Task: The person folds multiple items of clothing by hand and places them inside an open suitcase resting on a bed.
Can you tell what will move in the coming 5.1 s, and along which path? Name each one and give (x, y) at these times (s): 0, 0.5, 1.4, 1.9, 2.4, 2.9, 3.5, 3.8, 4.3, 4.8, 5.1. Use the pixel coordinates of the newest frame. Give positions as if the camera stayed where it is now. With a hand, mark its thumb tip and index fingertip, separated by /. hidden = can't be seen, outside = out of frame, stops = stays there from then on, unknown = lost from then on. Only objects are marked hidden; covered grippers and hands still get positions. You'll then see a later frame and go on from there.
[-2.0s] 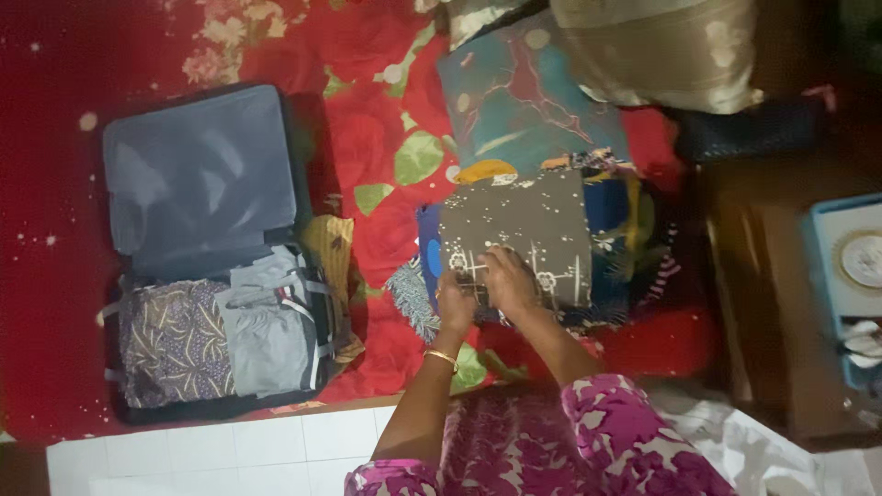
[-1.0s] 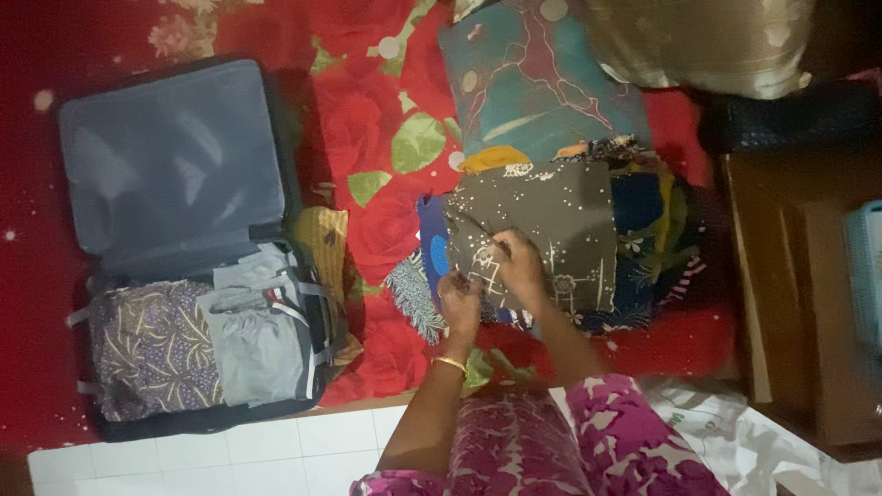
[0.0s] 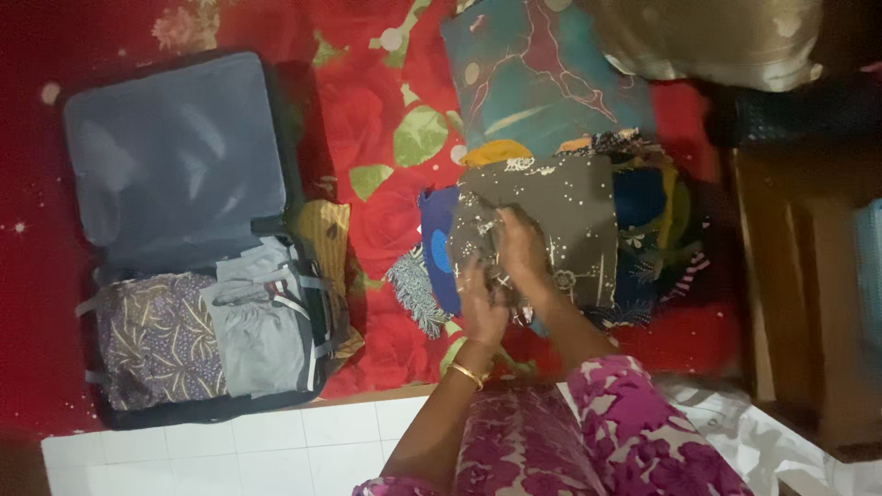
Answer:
brown floral-print garment: (537, 229) (531, 238) (668, 231) (654, 239) (610, 236) (588, 238) (606, 224) (601, 224) (590, 235) (561, 234) (533, 248)
left hand: (498, 290)/(482, 258) (545, 296)/(546, 274) (725, 298)/(723, 273) (654, 294)/(670, 265) (511, 286)/(515, 259) (453, 261)/(445, 249) (442, 239)/(445, 242) (454, 239)/(458, 243) (470, 207)/(471, 213) (423, 218)/(412, 228) (385, 240)/(382, 246)
right hand: (500, 224)/(499, 215) (558, 225)/(554, 209) (866, 234)/(865, 221) (708, 235)/(714, 207) (570, 247)/(571, 228) (467, 295)/(478, 246) (505, 248)/(509, 228) (513, 253)/(518, 226) (479, 274)/(477, 255) (437, 290)/(434, 260) (399, 304)/(397, 279)

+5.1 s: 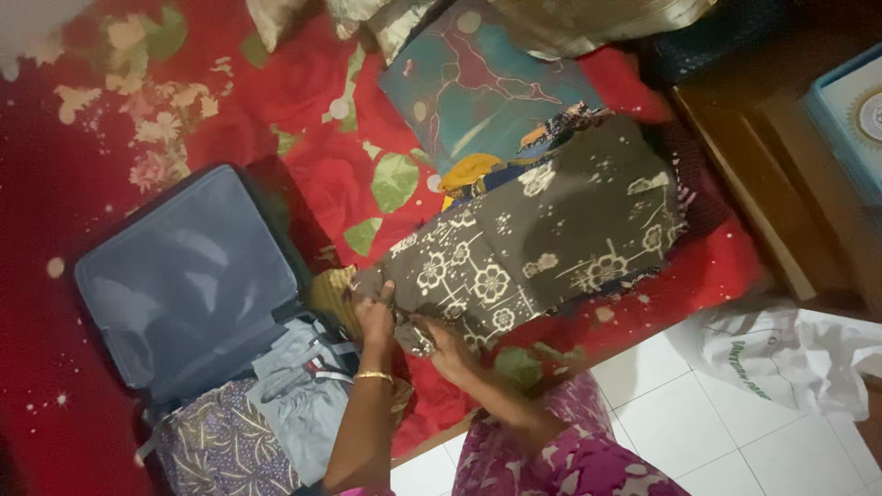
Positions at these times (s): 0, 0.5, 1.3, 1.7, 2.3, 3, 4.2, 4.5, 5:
brown floral-print garment: (526, 241) (521, 244) (582, 222) (591, 224) (585, 211) (603, 199) (582, 225) (585, 218) (587, 219)
left hand: (391, 284)/(390, 290) (391, 293)/(388, 288) (509, 222)/(504, 231) (572, 191)/(550, 201) (603, 186)/(583, 197) (628, 197)/(636, 169) (481, 232)/(467, 220) (504, 235)/(501, 228) (509, 254)/(506, 240)
right hand: (424, 338)/(413, 316) (436, 340)/(424, 323) (587, 283)/(596, 248) (662, 250)/(669, 228) (638, 188)/(643, 177) (677, 192)/(677, 188) (547, 292)/(542, 273) (527, 304)/(528, 288) (545, 304)/(561, 279)

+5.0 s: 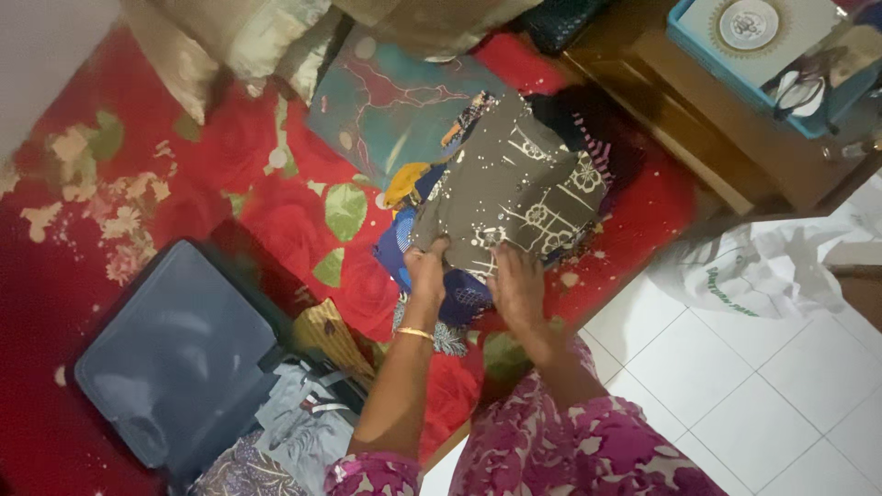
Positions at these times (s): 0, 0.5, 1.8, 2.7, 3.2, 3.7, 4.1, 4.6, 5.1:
brown floral-print garment: (507, 190) (468, 195) (434, 169) (452, 143) (486, 195) (482, 207) (480, 204) (467, 228) (456, 253)
left hand: (446, 241)/(441, 229) (423, 234)/(415, 218) (386, 202)/(383, 206) (423, 228)/(411, 228) (464, 282)/(451, 275) (459, 260)/(455, 259) (466, 245)/(460, 245) (455, 276)/(437, 261) (451, 299)/(437, 287)
right hand: (492, 279)/(498, 251) (498, 216)/(490, 203) (498, 123)/(448, 118) (545, 171)/(507, 163) (557, 220)/(547, 205) (511, 148)/(523, 135) (515, 184)/(541, 145) (508, 221)/(527, 176) (498, 246)/(516, 212)

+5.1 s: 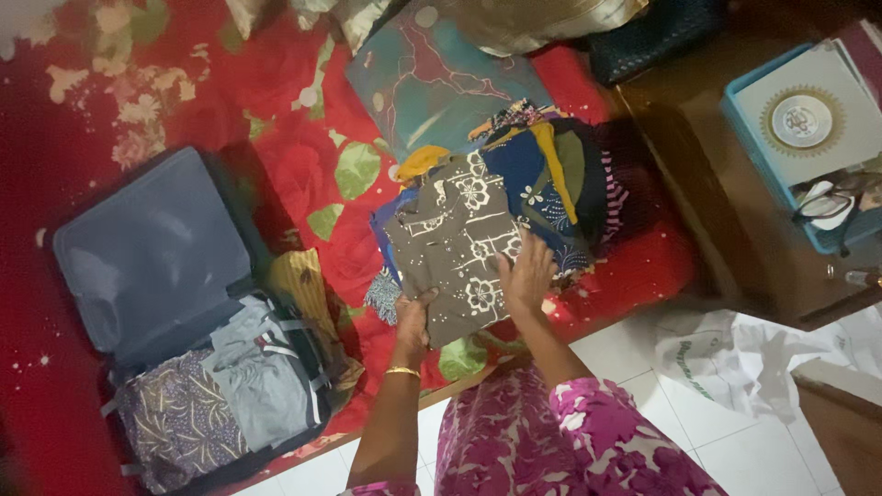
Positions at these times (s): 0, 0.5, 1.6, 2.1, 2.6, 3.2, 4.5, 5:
brown floral-print garment: (455, 249) (446, 263) (374, 405) (310, 431) (228, 409) (207, 393) (166, 427) (171, 443)
left hand: (437, 291)/(427, 275) (431, 299)/(421, 279) (353, 423)/(339, 388) (298, 448)/(284, 417) (219, 431)/(210, 404) (175, 427)/(141, 411) (215, 441)/(197, 425) (259, 445)/(240, 426)
right hand: (496, 257)/(525, 230) (481, 265)/(496, 248) (395, 387)/(398, 355) (327, 413)/(331, 379) (244, 402)/(251, 367) (254, 381)/(249, 353) (217, 439)/(185, 423) (257, 439)/(229, 419)

